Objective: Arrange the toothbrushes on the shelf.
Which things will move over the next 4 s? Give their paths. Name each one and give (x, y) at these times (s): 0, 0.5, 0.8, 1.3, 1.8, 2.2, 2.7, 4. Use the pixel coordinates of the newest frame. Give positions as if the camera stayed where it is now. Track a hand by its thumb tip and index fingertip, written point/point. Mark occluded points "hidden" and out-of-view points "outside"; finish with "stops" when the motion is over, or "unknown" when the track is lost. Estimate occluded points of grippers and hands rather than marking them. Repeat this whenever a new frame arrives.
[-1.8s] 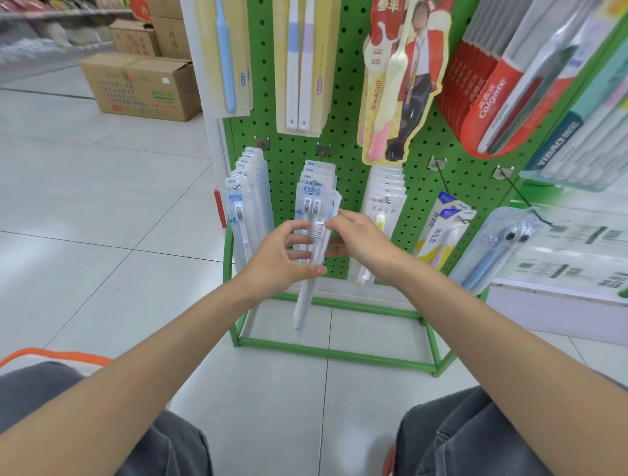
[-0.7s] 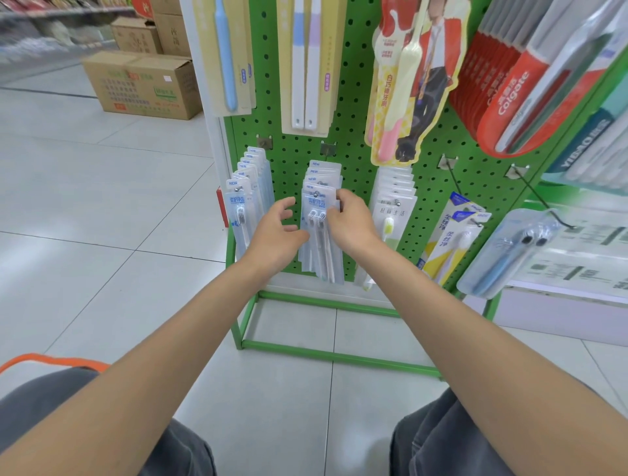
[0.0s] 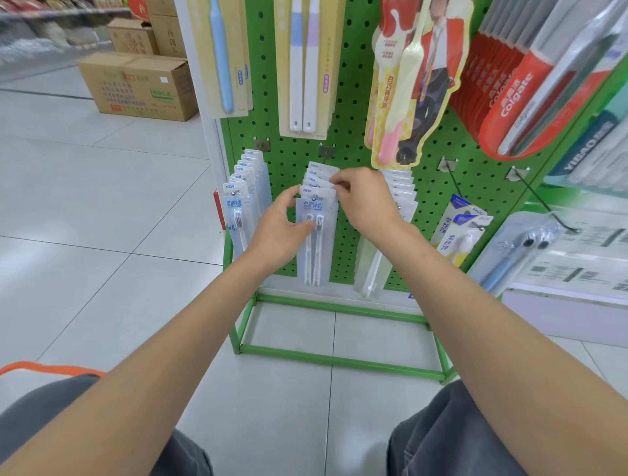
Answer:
blue twin toothbrush pack: (330, 224) (333, 229) (336, 234) (357, 278) (341, 292) (347, 286) (318, 254) (312, 243)
left hand: (313, 218)/(305, 184) (303, 202)/(304, 194) (301, 200)/(305, 196) (305, 213)/(291, 198) (347, 261)/(344, 257) (343, 240)/(345, 241) (295, 194)/(301, 206) (300, 205)/(291, 173)
right hand: (343, 183)/(334, 183) (355, 186)/(341, 188) (368, 201)/(350, 205) (383, 224)/(368, 230) (370, 227)/(368, 236) (361, 223)/(365, 251) (334, 326)/(346, 327) (303, 340)/(325, 307)

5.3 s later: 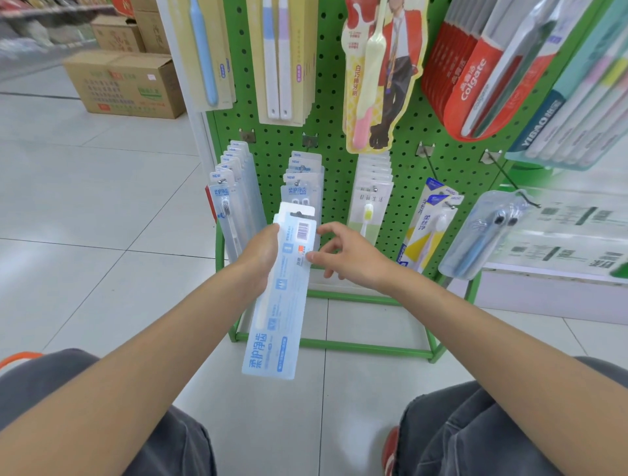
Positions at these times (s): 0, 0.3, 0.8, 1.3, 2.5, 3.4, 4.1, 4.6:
blue twin toothbrush pack: (282, 292) (290, 306) (313, 285) (304, 278) (318, 211) hidden hidden hidden
blue twin toothbrush pack: hidden hidden hidden hidden hidden (317, 206) (334, 256) (320, 271)
left hand: (280, 228)/(300, 240) (316, 238)/(324, 259) (324, 217)/(337, 247) (338, 238)/(325, 250) (309, 196)/(289, 179) (312, 202)/(291, 179) (299, 229)/(278, 212) (333, 250)/(321, 234)
right hand: (305, 255)/(313, 233) (332, 235)/(329, 234) (343, 210)/(336, 219) (330, 211)/(319, 212) (324, 172)/(313, 181) (327, 165)/(323, 170) (350, 206)/(344, 215) (319, 212)/(340, 221)

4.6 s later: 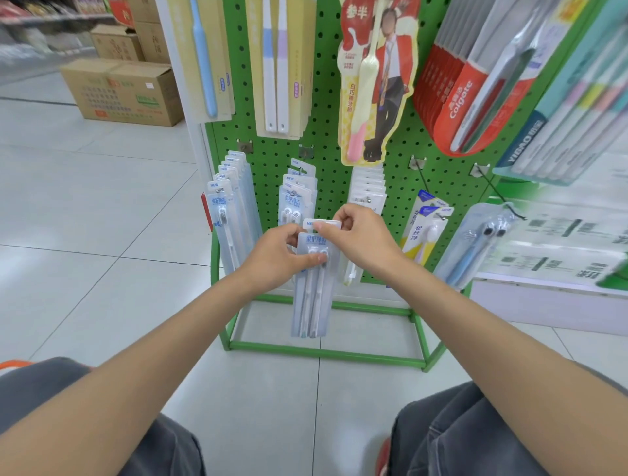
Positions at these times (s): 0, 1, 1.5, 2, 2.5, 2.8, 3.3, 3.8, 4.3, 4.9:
blue twin toothbrush pack: (315, 280) (295, 240) (289, 243) (295, 262) (304, 272) (315, 275) (315, 274) (335, 255) (324, 232) (321, 234)
left hand: (328, 259)/(316, 243) (291, 188)/(289, 183) (281, 208)/(287, 184) (291, 219)/(303, 205) (300, 228)/(313, 215) (304, 233)/(321, 220) (329, 256)/(317, 214) (315, 227)/(293, 197) (312, 208)/(291, 179) (313, 199)/(301, 167)
right hand: (314, 222)/(334, 231) (294, 320)/(304, 317) (286, 330)/(300, 285) (309, 265)/(318, 266) (333, 215)/(330, 221) (337, 212)/(336, 220) (324, 213)/(310, 232) (354, 201)/(361, 226) (344, 184)/(348, 208) (343, 186)/(342, 197)

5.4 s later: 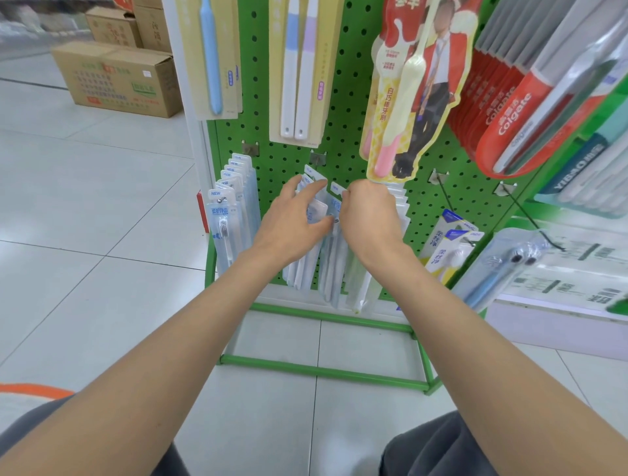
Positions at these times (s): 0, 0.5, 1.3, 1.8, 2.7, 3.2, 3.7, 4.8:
blue twin toothbrush pack: hidden hidden hidden (323, 216) (324, 216) (328, 241) (341, 277) (309, 288)
left hand: (332, 217)/(325, 178) (336, 224)/(325, 193) (335, 228)/(314, 178) (325, 222)/(299, 172) (324, 219)/(313, 178) (329, 228)/(316, 179) (325, 228)/(308, 176) (291, 233)/(293, 254)
right hand: (358, 201)/(355, 209) (363, 205)/(354, 206) (353, 198)/(342, 204) (341, 189)/(331, 178) (325, 184)/(317, 197) (341, 210)/(343, 223) (363, 237)/(365, 256) (330, 267)/(330, 290)

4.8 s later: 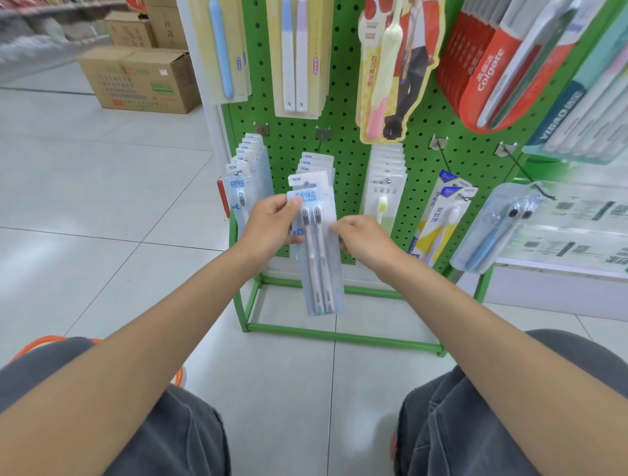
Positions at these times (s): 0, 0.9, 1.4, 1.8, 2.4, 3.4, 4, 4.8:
blue twin toothbrush pack: (317, 245) (310, 230) (306, 228) (320, 244) (319, 250) (324, 246) (350, 226) (332, 187)
left hand: (298, 197)/(302, 217) (332, 214)/(304, 175) (295, 192)/(298, 175) (308, 201)/(318, 185) (310, 210)/(328, 200) (350, 232)/(327, 207) (316, 193)/(304, 153) (324, 193)/(298, 152)
right hand: (334, 226)/(336, 246) (316, 294)/(305, 238) (313, 291)/(313, 277) (335, 220)/(338, 227) (343, 200)/(331, 195) (347, 194)/(340, 194) (371, 182)/(377, 198) (355, 161)/(347, 168)

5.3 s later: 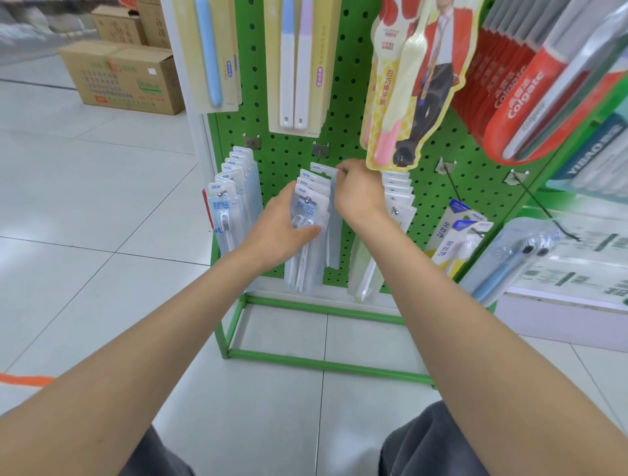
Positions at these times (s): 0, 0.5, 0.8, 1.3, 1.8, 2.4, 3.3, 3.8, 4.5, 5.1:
green and white single toothbrush pack: (371, 263) (371, 263) (371, 263) (371, 263) (387, 251) (419, 309) (413, 304) (407, 308) (396, 314) (412, 333)
left hand: (320, 226)/(317, 188) (318, 230)/(310, 191) (309, 235)/(285, 188) (373, 237)/(369, 204) (378, 230)/(370, 212) (425, 296)/(429, 288) (421, 267)/(418, 256) (449, 320)/(412, 272) (397, 309)/(412, 290) (411, 324)/(423, 296)
right hand: (347, 177)/(340, 171) (329, 169)/(317, 174) (330, 202)/(338, 176) (422, 217)/(410, 194) (422, 211)/(409, 210) (430, 255)/(437, 268) (405, 378)/(403, 367) (400, 387)/(401, 364) (404, 372)/(398, 345) (447, 314)/(446, 316)

